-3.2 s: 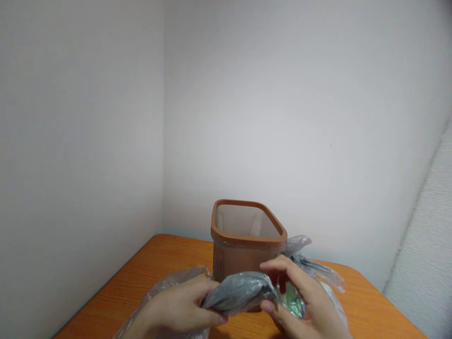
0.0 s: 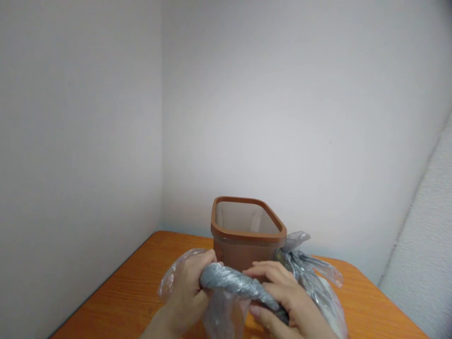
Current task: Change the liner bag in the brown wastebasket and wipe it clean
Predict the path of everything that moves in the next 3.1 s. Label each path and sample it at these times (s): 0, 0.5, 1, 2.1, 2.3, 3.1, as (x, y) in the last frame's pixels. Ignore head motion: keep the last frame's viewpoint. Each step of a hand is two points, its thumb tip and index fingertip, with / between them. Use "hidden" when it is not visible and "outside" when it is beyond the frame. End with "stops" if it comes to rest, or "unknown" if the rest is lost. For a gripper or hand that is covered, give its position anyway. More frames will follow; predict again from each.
empty gray plastic bag: (225, 282) (244, 294) (258, 282) (242, 280) (235, 274) (234, 281)
left hand: (215, 275)/(216, 279) outside/(256, 308) outside/(256, 317) (232, 294)/(234, 299) (212, 277)/(218, 282) (230, 280)/(239, 261)
right hand: (249, 312)/(246, 313) (298, 285)/(276, 268) (298, 258)/(302, 234) (275, 291)/(260, 272) (280, 309)/(276, 313) (240, 289)/(249, 317)

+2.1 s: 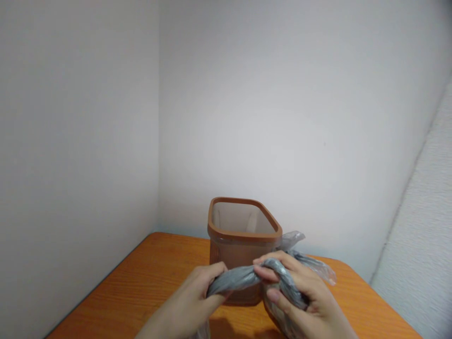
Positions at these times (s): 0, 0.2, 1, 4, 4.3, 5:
empty gray plastic bag: (239, 280) (232, 274) (230, 281) hidden (104, 300) (119, 271)
left hand: (228, 294)/(230, 299) (208, 278)/(214, 283) (227, 280)/(236, 262) unknown
right hand: (270, 290)/(256, 271) (275, 307)/(271, 312) (236, 289)/(245, 316) (368, 259)/(367, 240) (371, 259)/(367, 241) (328, 253)/(325, 240)

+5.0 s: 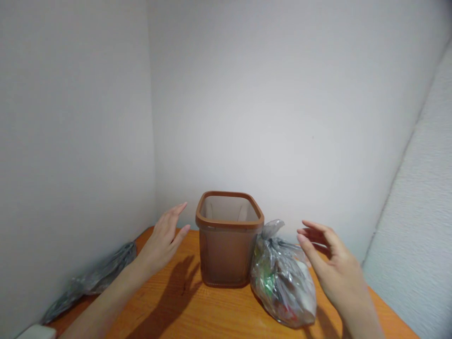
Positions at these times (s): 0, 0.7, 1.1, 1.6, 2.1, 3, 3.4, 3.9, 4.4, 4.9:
brown wastebasket: (228, 240) (226, 241) (223, 244) (217, 248) (214, 252) (215, 265) stops
translucent bag filled with trash: (282, 278) (275, 277) (285, 268) (305, 188) (223, 192) (220, 229) (230, 232) (229, 234) stops
left hand: (188, 227)/(187, 206) (211, 232)/(208, 225) (199, 241)/(197, 233) (196, 254)/(197, 241) (192, 259)/(193, 237) (210, 213)/(208, 209) (217, 217)/(215, 218) (207, 214)/(213, 211) (224, 218)/(222, 217) (223, 211)/(226, 206)
right hand: (300, 237)/(301, 226) (270, 248)/(270, 243) (298, 239)/(293, 235) (329, 142)/(332, 149) (239, 162)/(238, 161) (221, 207)/(218, 200) (241, 202)/(236, 201) (238, 217)/(233, 214) (235, 212)/(232, 210) (238, 215)/(236, 216)

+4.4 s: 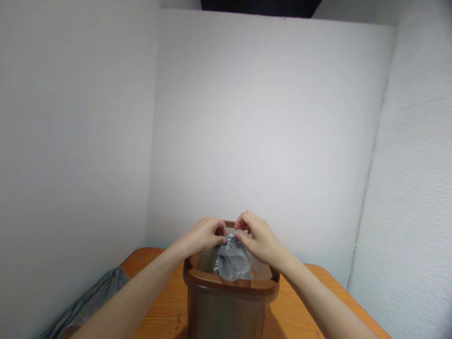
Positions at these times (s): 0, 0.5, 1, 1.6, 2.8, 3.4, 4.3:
translucent bag filled with trash: (232, 262) (232, 261) (234, 264) (233, 266) (225, 255) (232, 258) (226, 267)
left hand: (228, 242)/(226, 242) (227, 235)/(230, 231) (224, 242)/(225, 237) (228, 244)/(224, 246) (215, 225)/(211, 231) (219, 239)/(228, 236) (164, 300)/(168, 306)
right hand: (239, 237)/(237, 235) (242, 239)/(240, 240) (253, 242)/(252, 243) (241, 247)/(238, 249) (262, 235)/(265, 243) (268, 238)/(267, 240) (296, 275)/(302, 291)

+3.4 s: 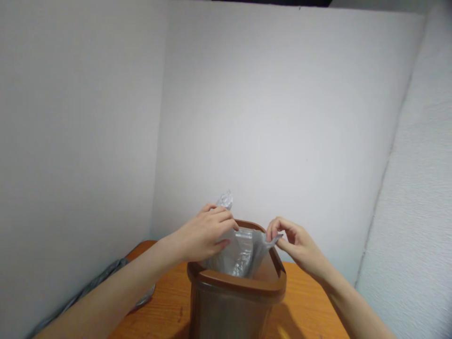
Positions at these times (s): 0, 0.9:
translucent bag filled with trash: (237, 256) (232, 266)
left hand: (225, 237)/(234, 234) (169, 295)/(173, 301)
right hand: (276, 238)/(274, 240) (306, 278)/(312, 295)

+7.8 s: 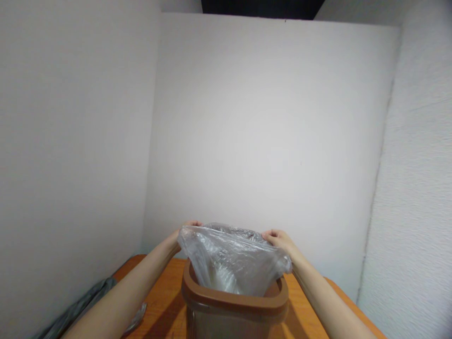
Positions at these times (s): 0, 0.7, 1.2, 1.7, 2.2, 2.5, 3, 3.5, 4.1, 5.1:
translucent bag filled with trash: (233, 264) (233, 264) (232, 263) (233, 268) (234, 267) (234, 268) (229, 252) (232, 269) (234, 275) (232, 271)
left hand: (207, 222)/(208, 222) (182, 224)/(180, 223) (181, 229)/(180, 235) (156, 240)/(157, 242) (188, 255)/(191, 241) (192, 232)/(199, 224) (199, 194)/(202, 205) (244, 228)/(243, 236) (236, 238)/(240, 243) (239, 238)/(236, 247)
right hand: (259, 230)/(260, 237) (287, 243)/(289, 241) (290, 264)/(294, 285) (308, 272)/(306, 288) (291, 293)/(275, 271) (285, 256)/(273, 242) (288, 209)/(281, 211) (245, 220)/(242, 228) (239, 233)/(241, 235) (235, 225)/(231, 230)

